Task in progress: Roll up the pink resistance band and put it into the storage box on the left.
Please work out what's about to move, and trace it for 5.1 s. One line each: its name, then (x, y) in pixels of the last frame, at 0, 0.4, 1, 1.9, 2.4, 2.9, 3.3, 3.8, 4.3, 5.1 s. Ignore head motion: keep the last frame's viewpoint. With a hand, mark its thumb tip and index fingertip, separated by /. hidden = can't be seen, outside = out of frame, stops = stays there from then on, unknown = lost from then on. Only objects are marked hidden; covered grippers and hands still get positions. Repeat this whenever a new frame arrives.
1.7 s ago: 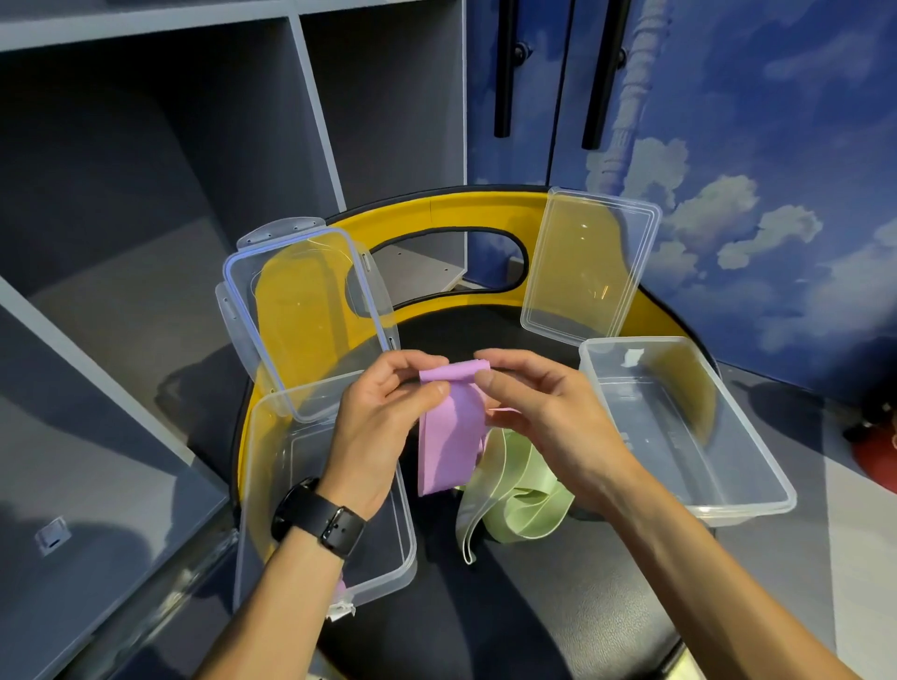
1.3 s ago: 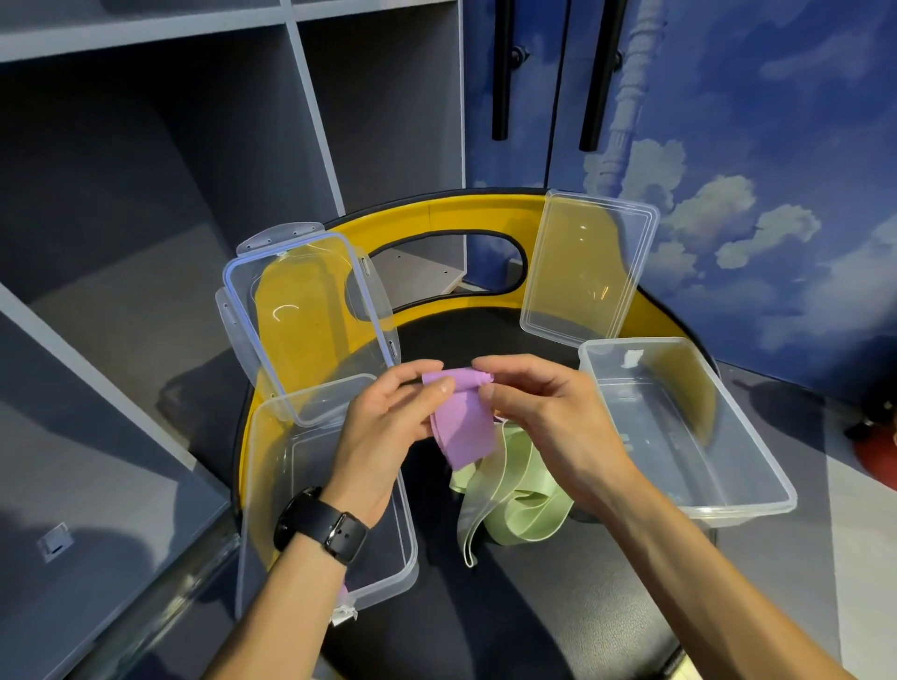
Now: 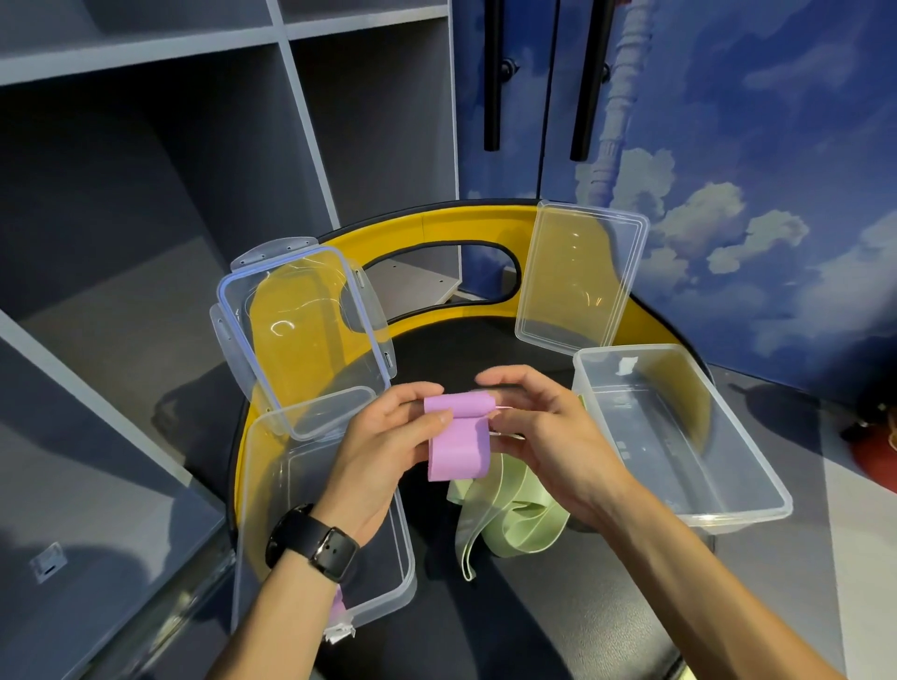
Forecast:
pink resistance band: (460, 430) (464, 429) (459, 426) (451, 440) (447, 444) (335, 488) (285, 544) (314, 568) (323, 578) (312, 579)
left hand: (445, 415)/(445, 389) (447, 415)/(449, 382) (447, 428)/(453, 405) (456, 445)/(464, 427) (460, 447)/(459, 434) (356, 485)/(356, 478) (299, 541)/(299, 532) (323, 555)/(301, 566) (329, 563)/(308, 558) (404, 433)/(403, 447)
right hand: (492, 420)/(474, 388) (479, 409)/(474, 398) (473, 416)/(463, 417) (466, 448)/(465, 436) (460, 455)/(459, 440) (358, 486)/(351, 479) (298, 539)/(295, 533) (418, 431)/(410, 432) (429, 444)/(423, 438) (501, 433)/(485, 432)

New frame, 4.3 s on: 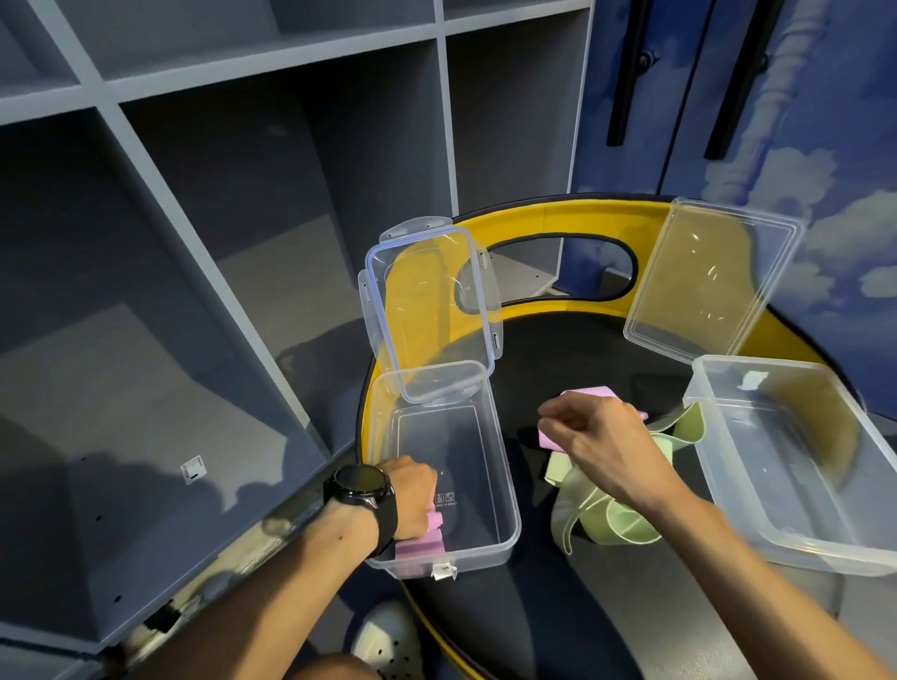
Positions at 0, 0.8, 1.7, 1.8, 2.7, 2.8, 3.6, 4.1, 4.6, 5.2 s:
pink resistance band: (582, 400) (582, 400) (604, 408) (603, 406) (592, 348) (603, 341) (629, 234) (631, 217) (616, 286) (593, 424)
left hand: (435, 512)/(416, 504) (520, 407)/(517, 420) (571, 428)/(558, 424) (583, 421)/(564, 417) (638, 274)/(630, 238) (645, 241)/(643, 200) outside outside (612, 132)/(604, 126) (576, 377)/(583, 367)
right hand: (546, 420)/(538, 414) (620, 421)/(602, 418) (663, 417)/(652, 409) (659, 418)/(648, 410) (627, 230)/(613, 223) (634, 228)/(631, 194) (583, 362)/(583, 357) (592, 384)/(587, 377) (589, 421)/(583, 416) (570, 472)/(569, 484)

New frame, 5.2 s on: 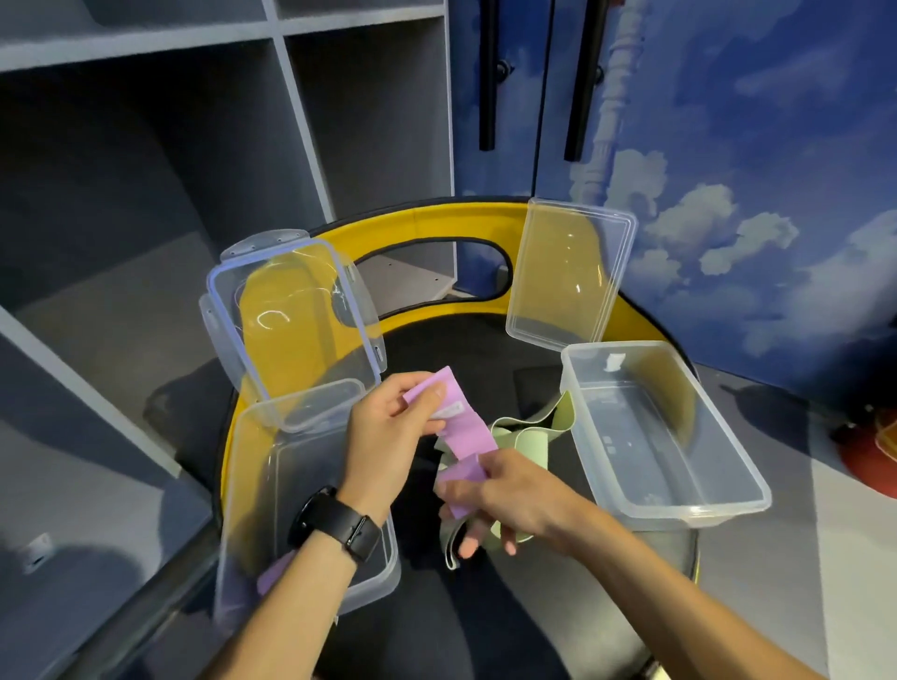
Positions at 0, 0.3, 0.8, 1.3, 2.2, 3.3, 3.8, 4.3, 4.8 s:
pink resistance band: (462, 432) (454, 422) (454, 402) (461, 372) (434, 374) (439, 401) (431, 403) (436, 397) (446, 395)
left hand: (437, 387)/(441, 377) (438, 387)/(443, 380) (420, 333)/(430, 313) (433, 275)/(437, 239) (412, 280)/(422, 263) (424, 320)/(438, 291) (424, 325)/(435, 309) (428, 323)/(433, 305) (432, 324)/(435, 302)
right hand: (443, 485)/(447, 496) (454, 449)/(493, 489) (431, 399)/(411, 348) (467, 277)/(446, 274) (455, 288)/(440, 282) (460, 313)/(451, 313) (446, 323)/(440, 315) (448, 333)/(445, 316) (452, 332)/(449, 317)

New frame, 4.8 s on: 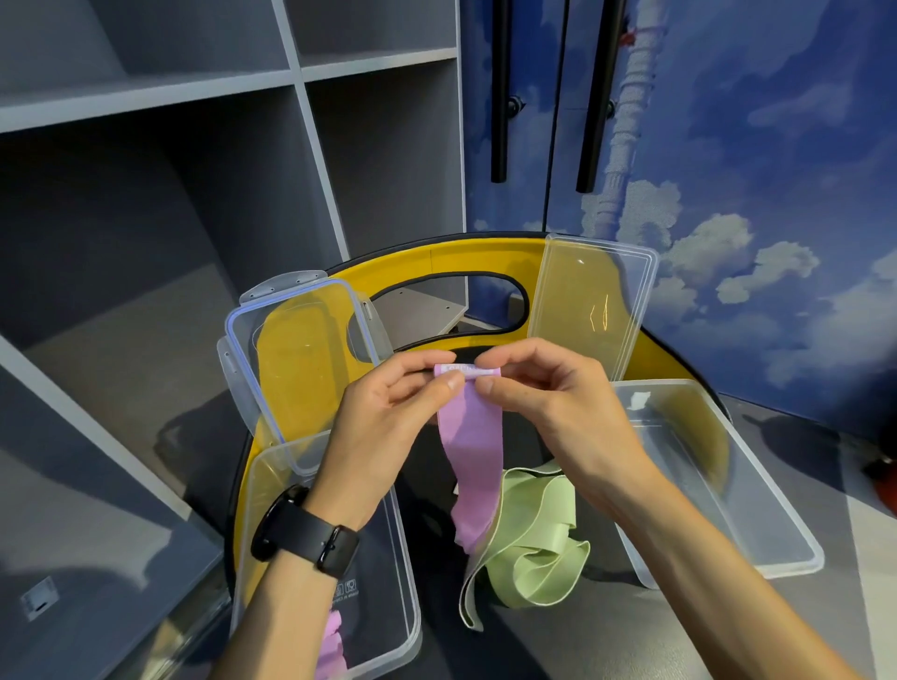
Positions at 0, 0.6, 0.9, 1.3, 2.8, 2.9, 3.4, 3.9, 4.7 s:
pink resistance band: (474, 451) (470, 442) (458, 447) (475, 439) (448, 442) (459, 435) (458, 437) (478, 428) (477, 426)
left hand: (458, 376)/(460, 352) (452, 375)/(456, 351) (453, 388)/(463, 366) (459, 381)/(463, 360) (452, 390)/(452, 361) (451, 392)/(451, 366) (454, 393)/(456, 368) (462, 401)/(460, 369) (456, 407)/(466, 390)
right hand: (478, 384)/(476, 370) (485, 380)/(478, 365) (482, 379)/(479, 356) (483, 390)/(481, 372) (494, 388)/(485, 360) (494, 377)/(478, 371) (494, 404)/(486, 364) (494, 398)/(475, 385) (491, 427)/(486, 399)

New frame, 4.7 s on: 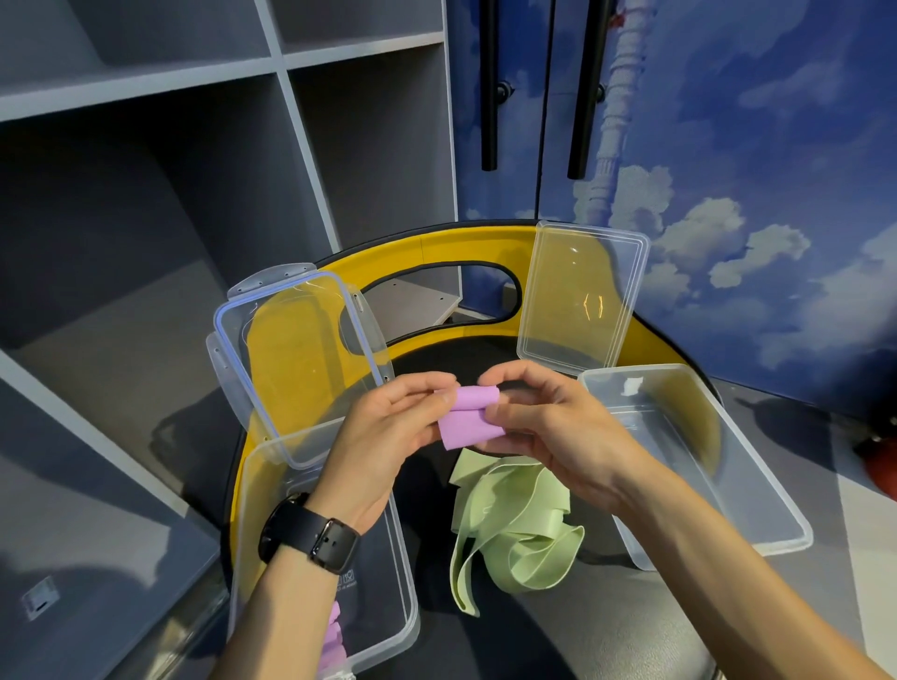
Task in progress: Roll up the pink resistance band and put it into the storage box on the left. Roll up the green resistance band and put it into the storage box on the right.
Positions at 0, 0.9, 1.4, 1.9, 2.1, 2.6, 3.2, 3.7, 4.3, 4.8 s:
pink resistance band: (469, 415) (471, 394) (467, 396) (434, 409) (396, 427) (300, 535) (307, 587) (311, 587) (306, 593) (303, 588)
left hand: (447, 397)/(457, 379) (457, 403)/(463, 377) (461, 401)/(468, 378) (447, 411)/(455, 383) (408, 427)/(421, 411) (299, 534)/(314, 521) (284, 577)/(300, 570) (296, 576)/(299, 565) (296, 549)/(300, 552) (472, 445)/(459, 454)
right hand: (483, 416)/(477, 388) (485, 404)/(479, 382) (476, 408)/(473, 385) (450, 423)/(451, 396) (423, 442)/(421, 401) (363, 504)/(362, 481) (351, 513)/(351, 493) (352, 511)/(353, 494) (357, 513)/(359, 493) (474, 447)/(469, 445)

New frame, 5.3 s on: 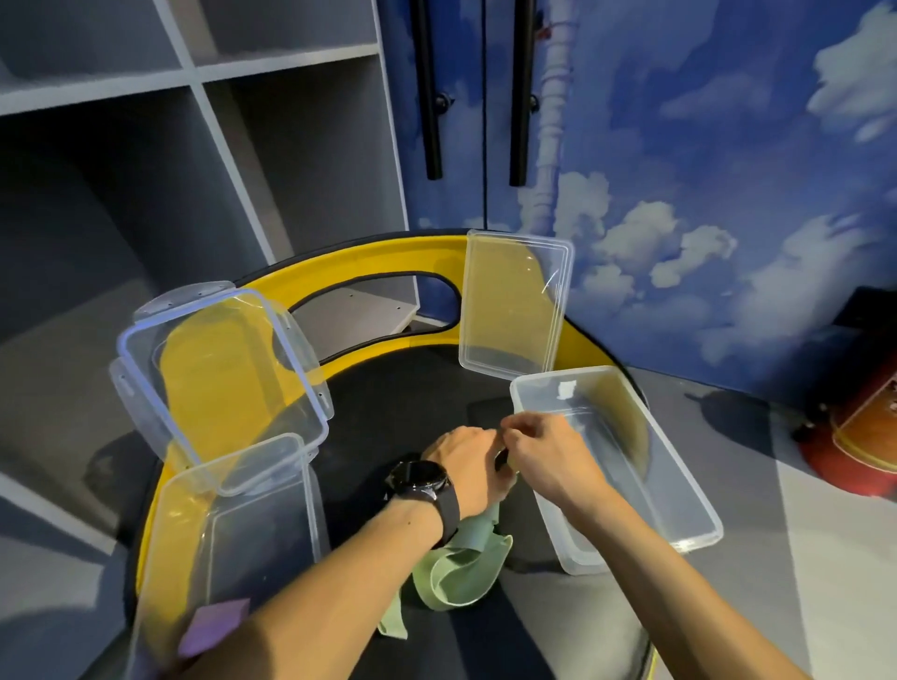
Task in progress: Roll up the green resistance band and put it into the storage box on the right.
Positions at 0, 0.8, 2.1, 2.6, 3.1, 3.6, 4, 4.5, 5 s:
green resistance band: (476, 524) (426, 470) (293, 267) (294, 250) (301, 273) (287, 261) (279, 323) (306, 390) (350, 495)
left hand: (509, 458)/(500, 455) (427, 406)/(443, 402) (308, 148)/(323, 136) (271, 46)/(293, 35) (262, 72)/(281, 68) (283, 98)/(300, 91) (313, 166)/(334, 165) (334, 260)/(351, 246) (359, 402)/(365, 376)
right hand: (512, 431)/(495, 424) (474, 385)/(449, 411) (352, 216)/(327, 223) (356, 386)/(347, 363) (376, 421)/(366, 397) (365, 364)/(365, 323) (343, 156)/(337, 148) (360, 250)/(350, 248) (386, 390)/(382, 389)

